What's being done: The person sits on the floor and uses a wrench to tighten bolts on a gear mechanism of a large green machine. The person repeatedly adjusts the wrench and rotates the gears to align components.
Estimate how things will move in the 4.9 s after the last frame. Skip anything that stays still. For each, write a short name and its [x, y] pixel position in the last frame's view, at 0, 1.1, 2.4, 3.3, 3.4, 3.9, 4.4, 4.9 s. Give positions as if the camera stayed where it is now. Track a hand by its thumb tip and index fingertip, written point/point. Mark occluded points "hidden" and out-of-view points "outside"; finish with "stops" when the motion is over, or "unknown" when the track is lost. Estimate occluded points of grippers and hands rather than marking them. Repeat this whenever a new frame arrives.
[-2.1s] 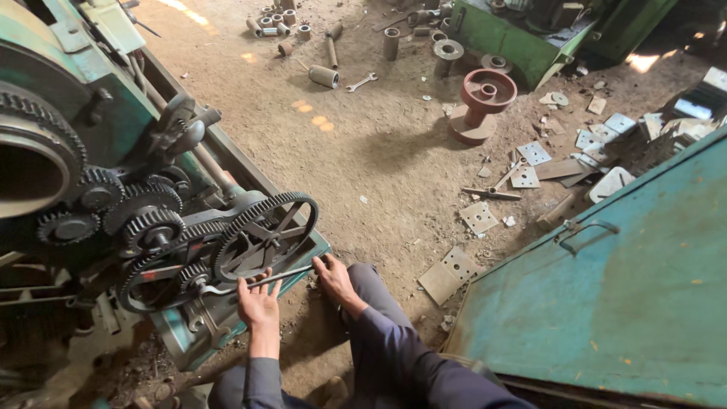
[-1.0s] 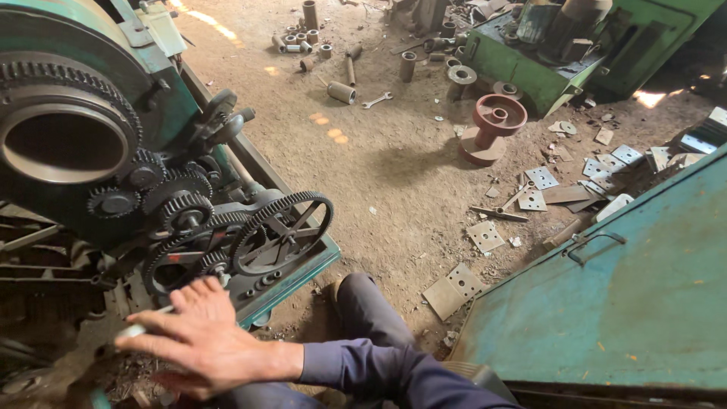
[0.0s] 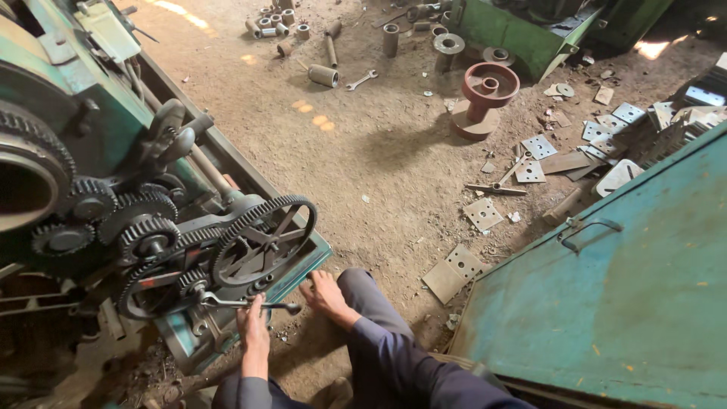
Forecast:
long double-ended ring wrench: [250, 304] [221, 289] [250, 301] [239, 281] [221, 294] [135, 350] [137, 376] [196, 341]
left hand: [256, 294]/[254, 293] [231, 291]/[237, 286] [252, 296]/[250, 296] [215, 302]/[234, 293] [205, 309]/[208, 306] [156, 332]/[154, 336] [136, 358]/[146, 346] [205, 327]/[212, 327]
right hand: [301, 289]/[310, 277] [238, 287]/[230, 273] [295, 292]/[303, 277] [280, 256]/[283, 248] [248, 275]/[247, 264] [183, 405]/[161, 363] [282, 318]/[284, 310] [274, 324]/[270, 311]

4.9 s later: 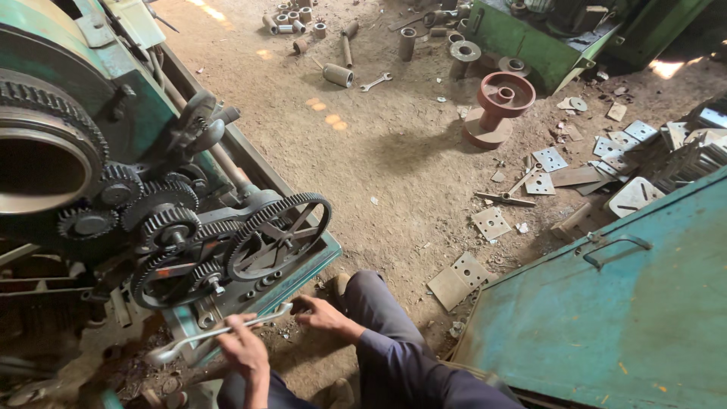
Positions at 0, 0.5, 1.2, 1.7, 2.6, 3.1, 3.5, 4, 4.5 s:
long double-ended ring wrench: [222, 331] [318, 310] [326, 287] [364, 253] [357, 257] [353, 259] stops
left hand: [231, 317]/[237, 317] [317, 314]/[313, 306] [277, 302]/[267, 298] [229, 291]/[199, 287] [226, 280]/[220, 292] [208, 292]/[228, 292] [209, 294]/[235, 289] [216, 292]/[227, 293] [219, 289]/[226, 290]
right hand: [296, 318]/[292, 305] [295, 332]/[295, 323] [317, 276]/[310, 295] [364, 241]/[354, 255] [349, 249]/[348, 264] [345, 251]/[343, 266] stops

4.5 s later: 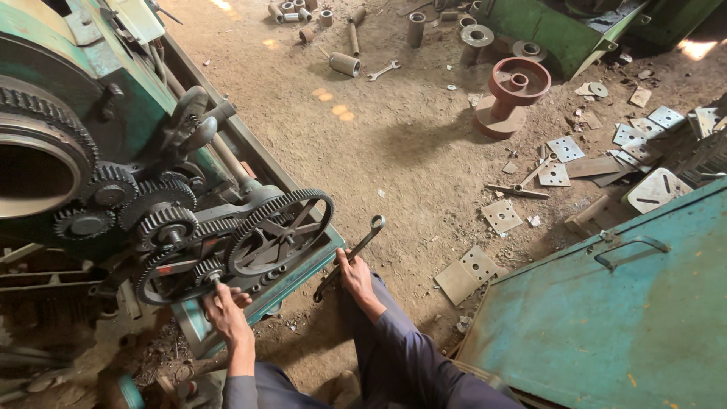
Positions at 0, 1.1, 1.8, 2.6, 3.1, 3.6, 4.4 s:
long double-ended ring wrench: [350, 258] [350, 257] [349, 257] [349, 257] [348, 257] [336, 262] [332, 277]
small steel nut: [216, 285] [217, 286] [217, 286] [294, 323] [299, 323] [302, 322] [264, 320]
left hand: [219, 287]/[226, 287] [223, 286]/[226, 285] [211, 289]/[232, 289] [297, 321]/[291, 308] [301, 324]/[298, 310] [307, 318]/[301, 306] [267, 315]/[265, 313]
right hand: [341, 250]/[340, 264] [340, 250]/[339, 264] [340, 250]/[341, 263] [340, 251]/[341, 265] [337, 254]/[339, 264] [326, 259]/[333, 266] [318, 275]/[324, 279]

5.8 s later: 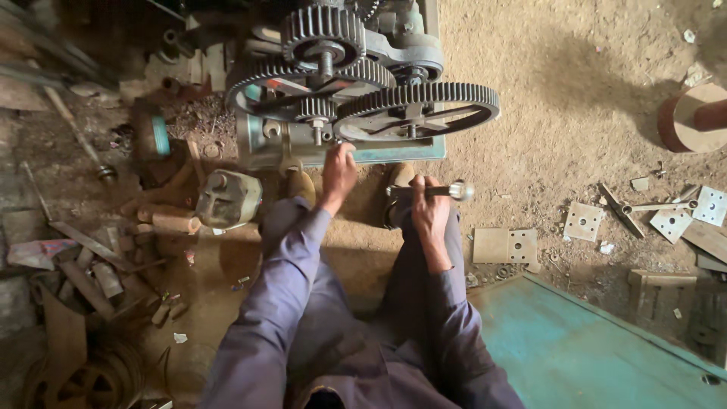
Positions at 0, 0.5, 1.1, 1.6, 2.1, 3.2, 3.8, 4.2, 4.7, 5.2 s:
long double-ended ring wrench: [431, 191] [432, 188] [387, 192] [390, 167] [386, 164] [389, 156] [380, 164] [383, 165] [387, 162] [397, 163]
left hand: [348, 153]/[349, 149] [343, 182]/[358, 180] [347, 184]/[353, 178] [353, 161]/[363, 157] [344, 156]/[357, 151] [386, 175]/[384, 178] [384, 192]/[350, 164] [386, 190]/[348, 161] [380, 190]/[359, 160] [378, 186]/[357, 158]
right hand: [419, 178]/[415, 184] [447, 180]/[428, 179] [429, 196]/[414, 186] [465, 188]/[445, 182] [452, 182]/[443, 182] [454, 178]/[444, 171] [438, 177]/[424, 178] [435, 178]/[426, 179] [447, 173]/[439, 176] [465, 178]/[460, 176]

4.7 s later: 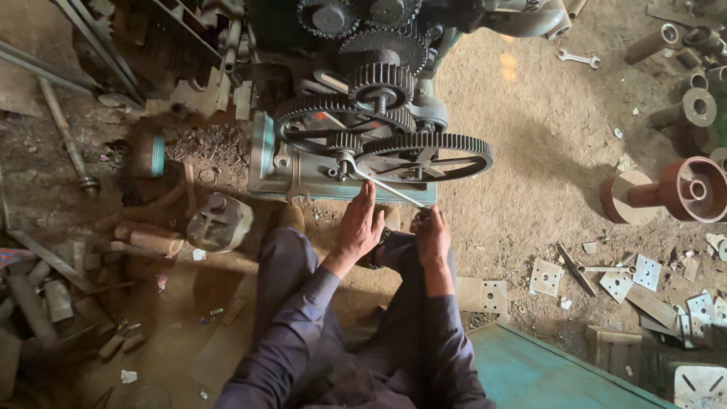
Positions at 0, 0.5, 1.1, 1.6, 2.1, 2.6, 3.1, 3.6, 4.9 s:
long double-ended ring wrench: [387, 189] [398, 189] [396, 188] [416, 192] [403, 187] [389, 198] [248, 167] [288, 189] [405, 235]
left hand: [382, 211]/[369, 181] [379, 208]/[367, 179] [374, 213]/[368, 182] [368, 225]/[361, 203] [378, 236]/[373, 220] [363, 231]/[357, 221] [368, 245]/[362, 221] [368, 236]/[364, 215] [368, 238]/[364, 226]
right hand: [436, 206]/[428, 208] [455, 210]/[449, 208] [449, 212]/[438, 210] [478, 211]/[475, 209] [463, 217]/[458, 214] [407, 207]/[435, 190] [285, 177]/[280, 163] [295, 188]/[294, 183] [379, 235]/[375, 241]

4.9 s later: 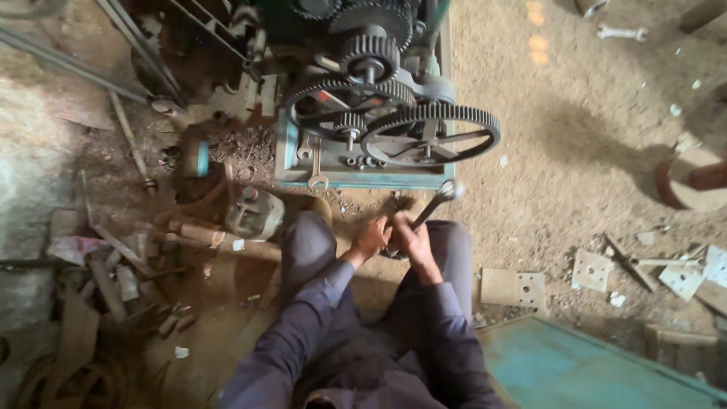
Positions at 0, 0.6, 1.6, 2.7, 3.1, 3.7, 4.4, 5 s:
long double-ended ring wrench: [423, 216] [444, 216] [430, 222] [456, 221] [455, 218] [451, 220] stops
left hand: [393, 227]/[388, 216] [362, 182]/[361, 180] [350, 131]/[347, 137] [340, 133]/[356, 151] [343, 135]/[352, 144] [343, 137]/[353, 150] [345, 136]/[351, 144] [337, 132]/[347, 147]
right hand: [396, 218]/[393, 224] [452, 202]/[436, 204] [437, 207]/[425, 209] [466, 208]/[447, 203] [459, 208]/[440, 201] stops

